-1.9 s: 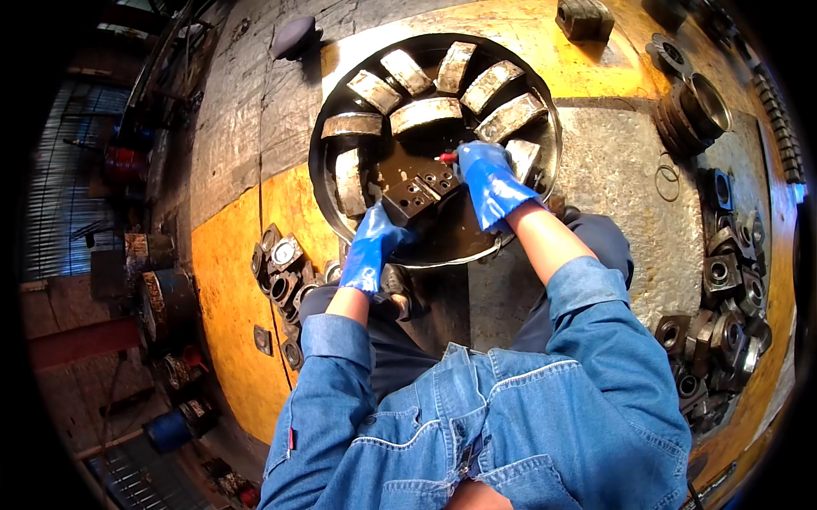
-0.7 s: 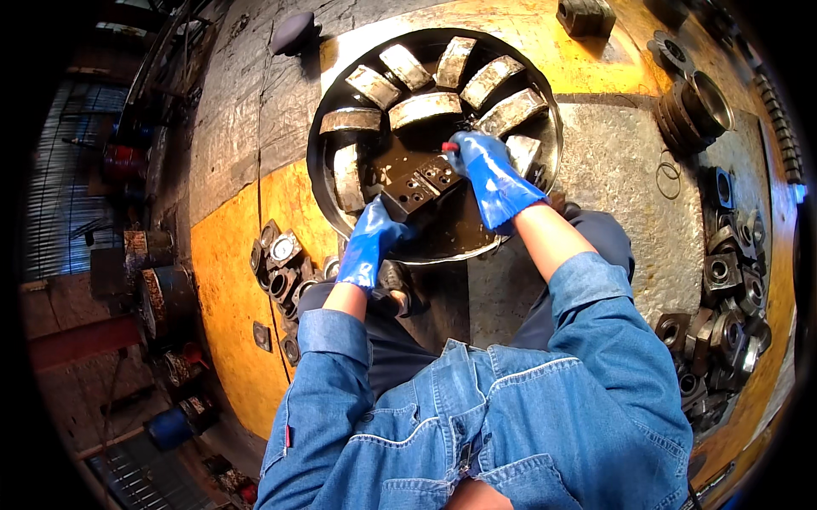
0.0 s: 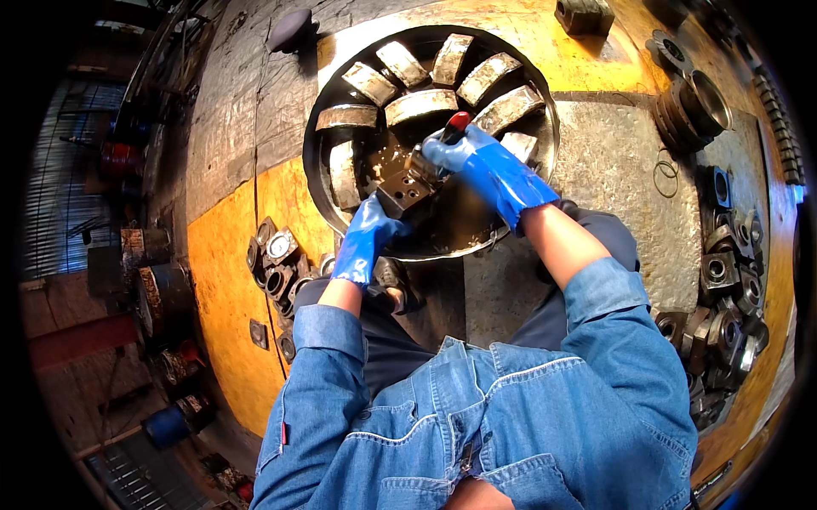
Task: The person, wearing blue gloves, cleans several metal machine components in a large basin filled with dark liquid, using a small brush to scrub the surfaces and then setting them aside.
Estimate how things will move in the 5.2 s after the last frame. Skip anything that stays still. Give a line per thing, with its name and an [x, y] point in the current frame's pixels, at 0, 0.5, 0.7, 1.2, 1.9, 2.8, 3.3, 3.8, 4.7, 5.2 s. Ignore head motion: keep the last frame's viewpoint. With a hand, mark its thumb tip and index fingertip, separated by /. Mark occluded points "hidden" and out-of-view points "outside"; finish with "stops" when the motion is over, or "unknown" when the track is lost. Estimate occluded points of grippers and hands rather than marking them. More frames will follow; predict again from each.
small brush with red-tipped handle: [443, 140] [455, 147] [433, 140] [429, 151] [442, 125] [453, 127] [434, 129] [448, 147] [447, 139] [455, 136]
right hand: [427, 148]/[430, 154] [457, 150]/[465, 148] [417, 149]/[420, 155] [404, 161]/[403, 167] [426, 129]/[430, 137] [450, 140]/[460, 141] [419, 134]/[428, 141] [438, 164]/[452, 166] [435, 151]/[431, 145] [449, 145]/[457, 142]

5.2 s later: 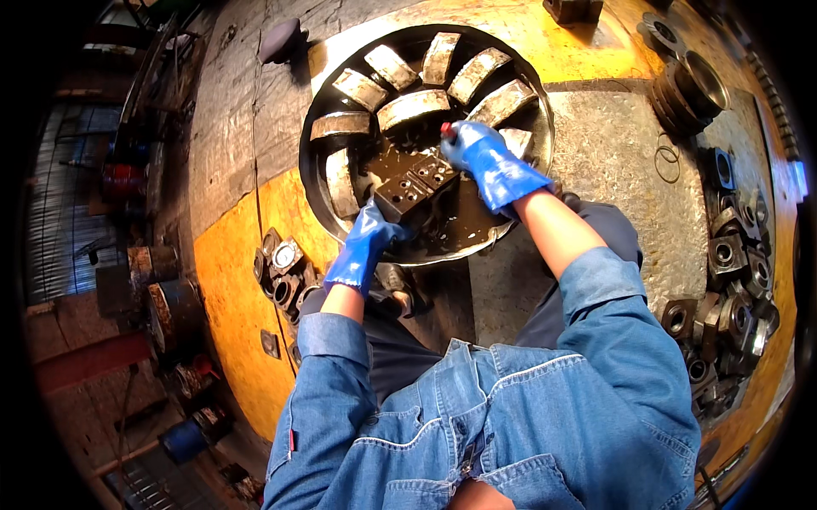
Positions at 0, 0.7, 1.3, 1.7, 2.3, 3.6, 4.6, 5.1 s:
dark curved metal block with drilled holes: [412, 186] [414, 187] [405, 204] [420, 182] [419, 203] [427, 210] [434, 226] [418, 237]
small brush with red-tipped handle: [449, 136] [434, 133] [414, 174] [475, 120] [450, 111] stops
left hand: [409, 234]/[392, 200] [411, 227]/[395, 195] [413, 231]/[396, 198] [416, 221]/[405, 189] [410, 197]/[415, 197] [412, 187]/[417, 173] [433, 186]/[426, 153] [409, 203]/[406, 174]
right hand: [444, 146]/[452, 142] [419, 140]/[412, 142] [407, 188]/[404, 180] [459, 124]/[468, 124] [433, 195]/[438, 191] [419, 200]/[414, 204] [373, 239]/[394, 244] [373, 243]/[397, 229]

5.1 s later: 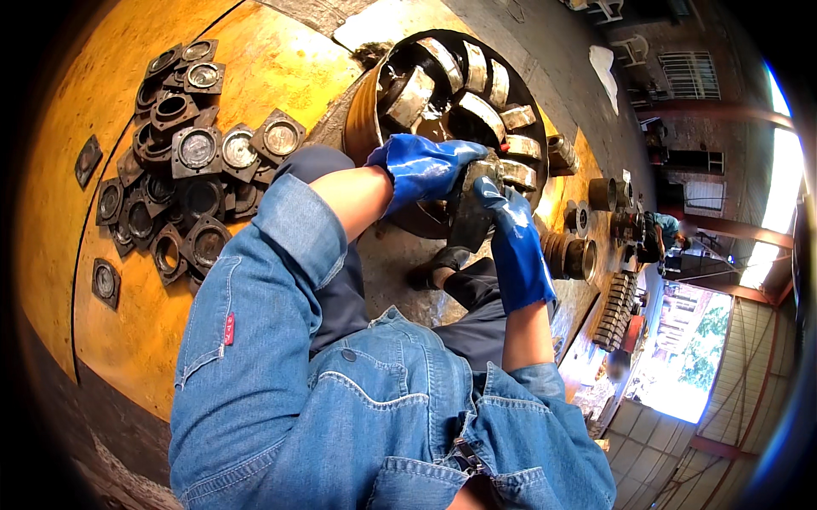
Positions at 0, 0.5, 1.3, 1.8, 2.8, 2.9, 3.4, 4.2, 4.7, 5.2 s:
left hand: [479, 178]/[489, 161] [500, 172]/[511, 172] [489, 181]/[501, 168] [488, 185]/[500, 169] [488, 182]/[500, 171] [488, 186]/[501, 171] [489, 191]/[505, 173] [491, 180]/[502, 174] [496, 176]/[505, 177] [496, 185]/[504, 176]
right hand: [491, 186]/[480, 188] [501, 197]/[492, 196] [499, 194]/[491, 196] [501, 197]/[494, 198] [498, 193]/[489, 193] stops

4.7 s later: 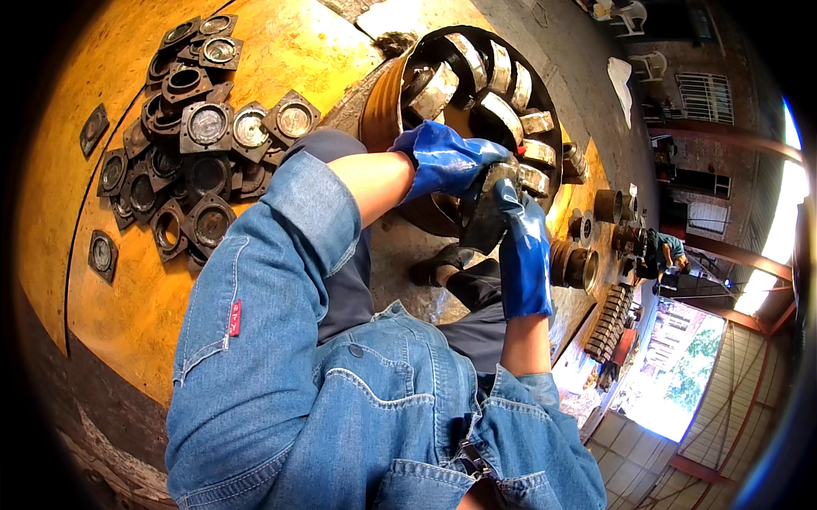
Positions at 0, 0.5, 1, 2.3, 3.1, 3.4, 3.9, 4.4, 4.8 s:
left hand: [507, 173]/[515, 174] [505, 181]/[513, 172] [509, 159]/[517, 174] [507, 163]/[516, 173] [513, 157]/[517, 173] [506, 158]/[509, 172] [508, 157]/[516, 170] [505, 156]/[511, 170] [497, 177]/[510, 172]
right hand: [512, 191]/[501, 188] [512, 188]/[498, 190] [511, 188]/[498, 193] [512, 191]/[499, 193] [514, 191]/[500, 194] [513, 190]/[498, 192] [511, 189]/[498, 192] [508, 187]/[495, 192] [505, 215]/[493, 214]

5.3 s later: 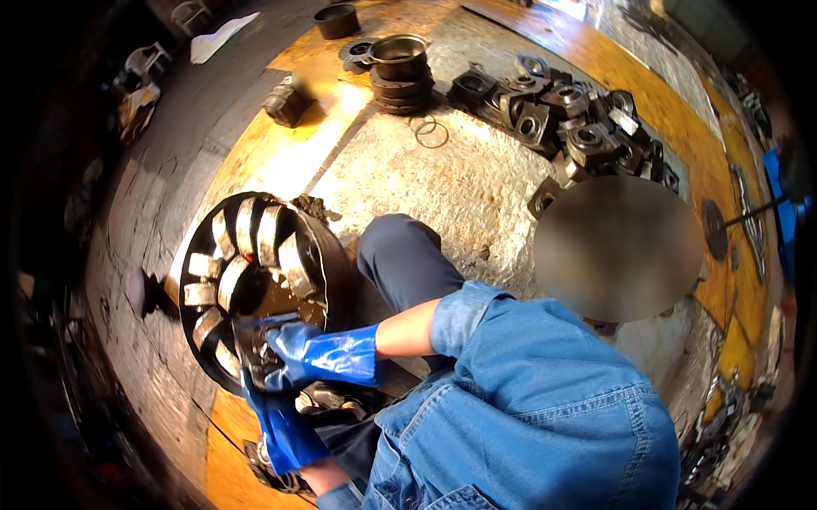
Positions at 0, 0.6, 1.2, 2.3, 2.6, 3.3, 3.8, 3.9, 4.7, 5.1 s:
dark curved metal block with drilled holes: [260, 349] [249, 367] [479, 62] hidden hidden hidden hidden hidden hidden hidden
curved shiny metal block: [296, 266] [296, 266] [296, 266] [296, 266] [296, 266] [331, 271] [324, 290] [311, 306] [273, 331] [273, 331]
left hand: [241, 369]/[261, 352] [245, 358]/[257, 352] [466, 79]/[467, 95] [231, 371]/[244, 362] [240, 357]/[254, 349] [219, 354]/[231, 342] [211, 347]/[229, 333] [210, 348]/[228, 334] [203, 365]/[214, 343] [266, 345]/[277, 333]
right hand: [264, 388]/[268, 352] [255, 368]/[265, 369] [509, 75]/[498, 80] [328, 340]/[319, 317] [323, 319]/[316, 298] [320, 281]/[330, 256] [328, 283]/[323, 281] [324, 303]/[311, 294] [287, 319]/[298, 292] [350, 305]/[345, 297]

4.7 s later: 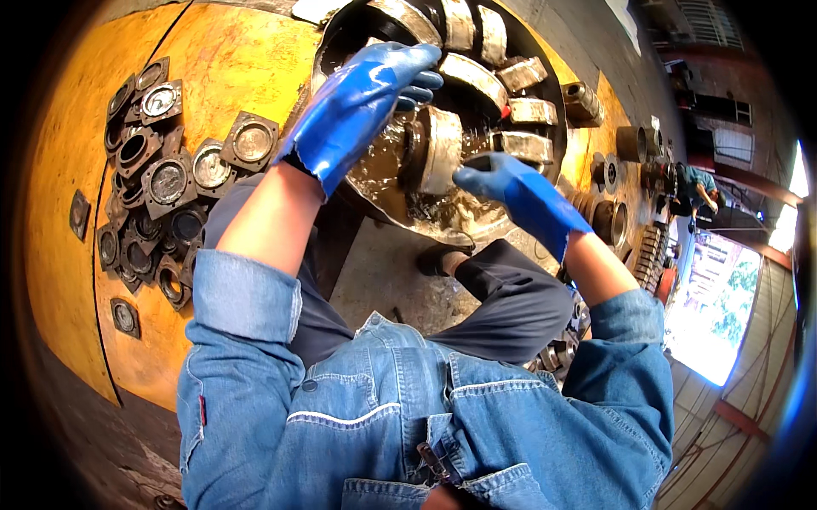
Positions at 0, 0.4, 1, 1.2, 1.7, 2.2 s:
thin metal rods: hidden hidden [513, 190] [483, 167] [459, 138] [467, 144]
left hand: [432, 54]/[439, 63] [436, 156]/[429, 154] [432, 135]/[417, 144] [438, 117]/[434, 128] [457, 100]/[448, 109] [414, 172]/[414, 167]
right hand: [456, 177]/[466, 173] [455, 238]/[456, 224] [538, 191]/[528, 185] [518, 181]/[509, 177] [473, 162]/[469, 154] [464, 175]/[459, 171]

